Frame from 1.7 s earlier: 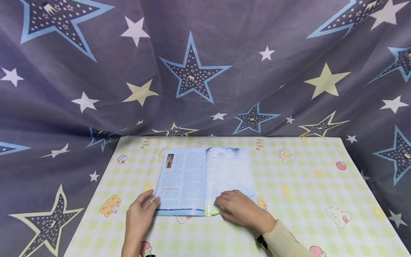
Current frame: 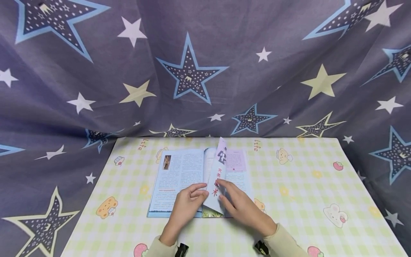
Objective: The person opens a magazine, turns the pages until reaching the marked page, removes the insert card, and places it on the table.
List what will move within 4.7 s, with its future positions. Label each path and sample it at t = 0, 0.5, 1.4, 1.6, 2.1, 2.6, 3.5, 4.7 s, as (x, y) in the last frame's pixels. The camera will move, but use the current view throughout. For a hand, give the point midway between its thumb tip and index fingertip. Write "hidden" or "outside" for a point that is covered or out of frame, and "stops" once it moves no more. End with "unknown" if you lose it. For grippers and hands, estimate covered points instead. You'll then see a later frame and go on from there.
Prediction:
left hand: (203, 187) (184, 190) (149, 195) (149, 193) (161, 189) (189, 186) (197, 189) (154, 195)
right hand: (213, 187) (212, 189) (211, 208) (219, 207) (235, 187) (224, 184) (217, 186) (221, 166)

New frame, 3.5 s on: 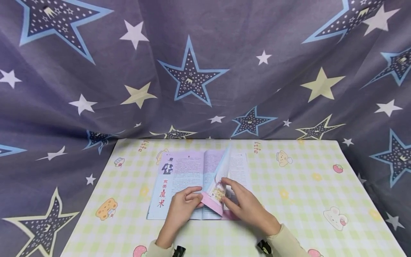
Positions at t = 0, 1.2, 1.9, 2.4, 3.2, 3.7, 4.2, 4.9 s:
white insert card with pink cartoon: hidden (217, 179) (217, 179) (217, 180) (216, 183) (219, 181) (235, 181) (276, 179)
left hand: (197, 191) (154, 196) (147, 195) (149, 195) (152, 194) (156, 194) stops
right hand: (217, 188) (221, 167) (218, 169) (217, 170) (221, 164) (226, 164) (241, 162) (277, 159)

